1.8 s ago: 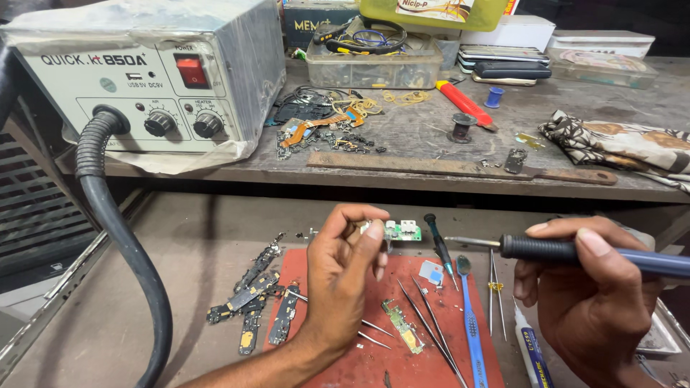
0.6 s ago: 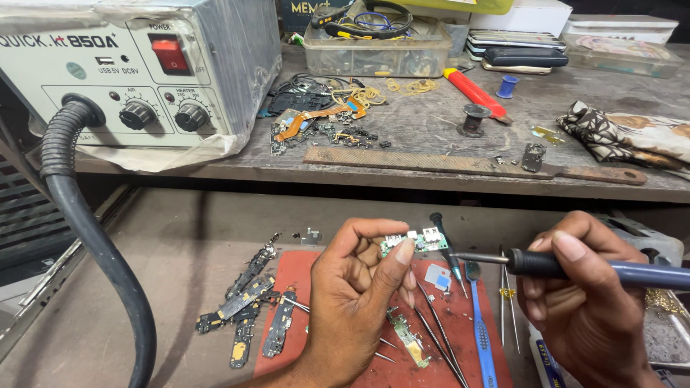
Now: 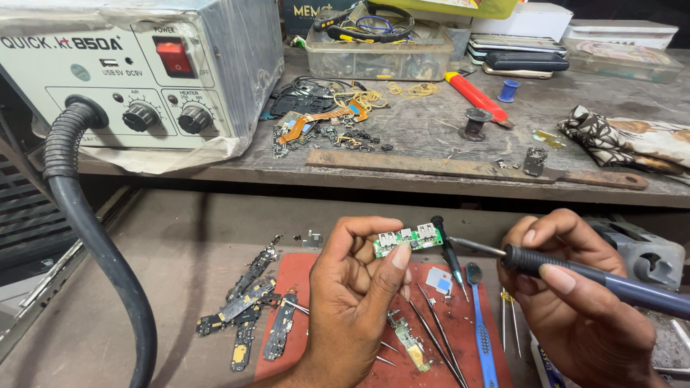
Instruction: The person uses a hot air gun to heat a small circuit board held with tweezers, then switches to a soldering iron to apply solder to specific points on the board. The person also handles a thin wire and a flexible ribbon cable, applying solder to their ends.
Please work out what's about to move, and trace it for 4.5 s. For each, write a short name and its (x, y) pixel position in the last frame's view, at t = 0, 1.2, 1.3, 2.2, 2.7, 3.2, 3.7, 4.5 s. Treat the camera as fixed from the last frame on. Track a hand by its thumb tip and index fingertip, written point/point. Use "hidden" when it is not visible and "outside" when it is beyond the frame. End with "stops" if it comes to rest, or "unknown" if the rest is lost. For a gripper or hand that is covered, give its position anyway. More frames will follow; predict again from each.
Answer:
green circuit board with USB ports: (408, 238) (410, 238) (413, 239) (417, 243) (423, 249) (424, 254) stops
blue-handled soldering iron: (575, 275) (580, 264) (587, 255) (583, 275) (574, 279) stops
left hand: (405, 256)/(397, 227) (407, 254)/(401, 224) (410, 259)/(402, 226) (414, 261)/(408, 227) (427, 270)/(413, 238) (431, 275)/(416, 244) stops
right hand: (553, 274)/(533, 243) (547, 263)/(541, 243) (565, 246)/(548, 236) (579, 259)/(571, 268) (567, 272)/(566, 266) (559, 274)/(559, 269) (555, 273)/(555, 261) (555, 276)/(557, 261)

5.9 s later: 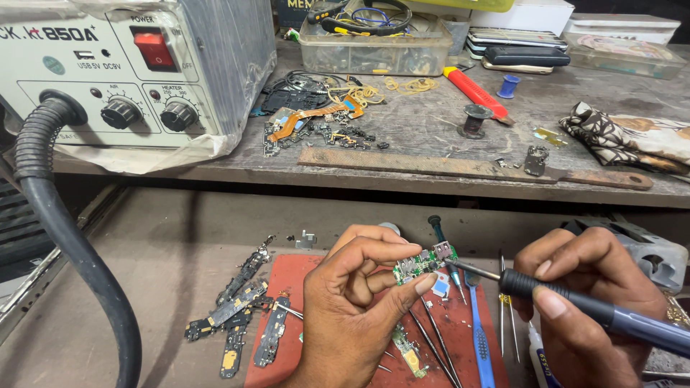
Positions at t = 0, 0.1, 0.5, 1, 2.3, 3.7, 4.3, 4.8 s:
blue-handled soldering iron: (569, 302) (570, 302) (566, 311) (571, 317) stops
right hand: (550, 297)/(554, 271) (548, 297)/(551, 274) (538, 303)/(546, 282) (546, 311)/(556, 288) (541, 303)/(547, 284) (533, 305)/(541, 289) (532, 303)/(540, 287) (538, 303)/(544, 286)

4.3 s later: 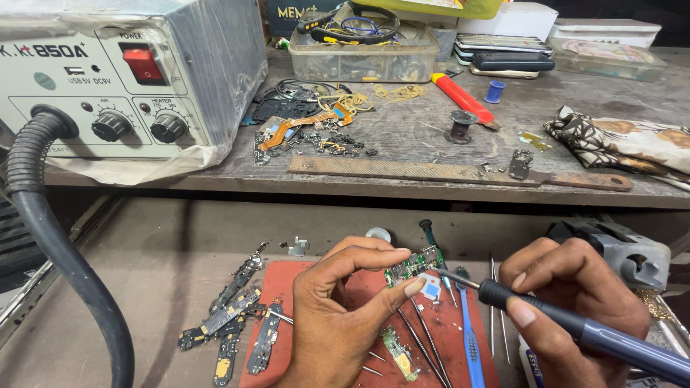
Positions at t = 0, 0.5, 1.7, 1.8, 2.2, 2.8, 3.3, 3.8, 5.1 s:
green circuit board with USB ports: (414, 265) (415, 266) (415, 266) (415, 265) (416, 265) (415, 266) (412, 260) (401, 242) (398, 242)
blue-handled soldering iron: (552, 316) (554, 315) (553, 316) (553, 316) (555, 315) (556, 315) (564, 302) (556, 277) (573, 243)
left hand: (415, 290)/(406, 259) (417, 291)/(408, 260) (417, 291)/(408, 257) (416, 292)/(408, 258) (417, 291)/(408, 259) (416, 290)/(408, 258) (412, 284)/(402, 246) (397, 265)/(387, 224) (397, 267)/(385, 230)
right hand: (519, 300)/(527, 285) (525, 301)/(530, 284) (523, 301)/(527, 287) (521, 300)/(527, 287) (522, 299)/(529, 285) (524, 300)/(531, 286) (536, 291)/(535, 275) (506, 269)/(510, 250) (552, 234)/(537, 233)

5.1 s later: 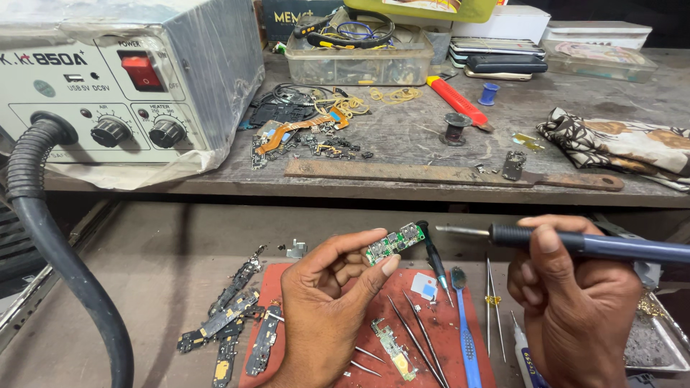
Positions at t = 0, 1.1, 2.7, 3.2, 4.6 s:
green circuit board with USB ports: (394, 244) (403, 251) stops
blue-handled soldering iron: (564, 242) (547, 252) stops
left hand: (392, 268)/(381, 232) (399, 279)/(392, 244) (398, 278)/(391, 244) (399, 279)/(392, 244) (402, 281)/(395, 246)
right hand: (544, 234)/(529, 234) (518, 246)/(515, 246) (511, 244)/(509, 250) (516, 244)/(515, 250) (520, 241)/(518, 252)

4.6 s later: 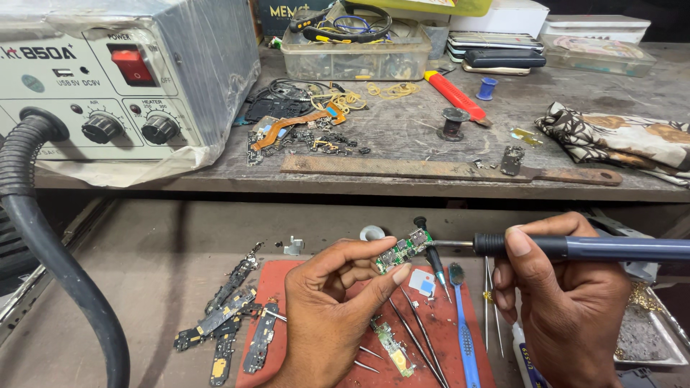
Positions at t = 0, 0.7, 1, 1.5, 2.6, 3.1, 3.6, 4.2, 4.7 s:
green circuit board with USB ports: (403, 250) (403, 250) (402, 250) (405, 254) (430, 240) (434, 232) (431, 232) (431, 234) (412, 225)
blue-handled soldering iron: (551, 247) (549, 248) (561, 255) (513, 299) (486, 312) (485, 314) (483, 312) (487, 308) (537, 303)
left hand: (401, 278)/(393, 243) (400, 277)/(393, 241) (398, 273)/(392, 240) (401, 274)/(395, 251) (436, 256)/(420, 237) (437, 253)/(421, 229) (437, 252)/(419, 230) (437, 254)/(421, 231) (412, 244)/(403, 222)
right hand: (520, 236)/(518, 247) (516, 238)/(515, 247) (537, 243)/(537, 240) (441, 323)/(475, 266) (421, 385)/(463, 284) (429, 349)/(467, 290) (428, 365)/(466, 290) (426, 352)/(470, 282) (494, 290)/(504, 264)

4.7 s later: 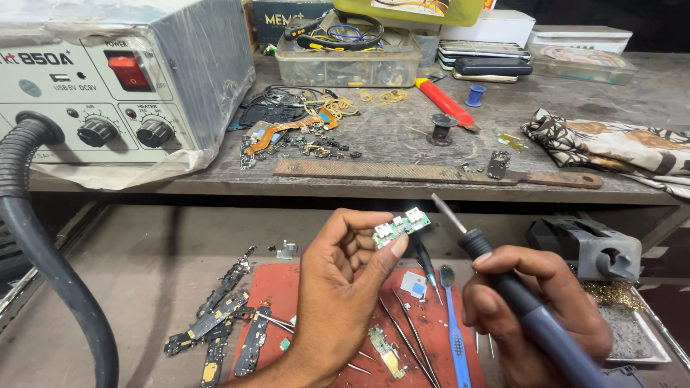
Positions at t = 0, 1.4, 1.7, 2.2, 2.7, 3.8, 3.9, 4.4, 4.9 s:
green circuit board with USB ports: (401, 226) (393, 242) (394, 246) (396, 249) (394, 244) (361, 318) (362, 318) (393, 302) (386, 315)
blue-handled soldering iron: (521, 300) (542, 274) (540, 274) (534, 271) (558, 279) (551, 273) (550, 272) stops
long steel tweezers: (413, 343) (413, 343) (413, 343) (413, 343) (413, 343) (413, 343) (413, 343) (423, 352) (424, 349)
flat pale green board with gold patch: (386, 350) (386, 350) (386, 350) (386, 350) (386, 350) (386, 350) (386, 350) (397, 345) (407, 343)
left hand: (401, 245)/(393, 223) (388, 265)/(382, 236) (389, 266)/(382, 237) (394, 271)/(386, 241) (389, 262)/(387, 234) (344, 320)/(360, 308) (346, 320)/(361, 307) (380, 305)/(393, 290) (370, 320)/(383, 304)
right hand: (480, 287)/(489, 262) (523, 262)/(521, 252) (522, 262)/(522, 252) (510, 260)/(512, 251) (557, 271)/(548, 254) (550, 260)/(528, 238) stops

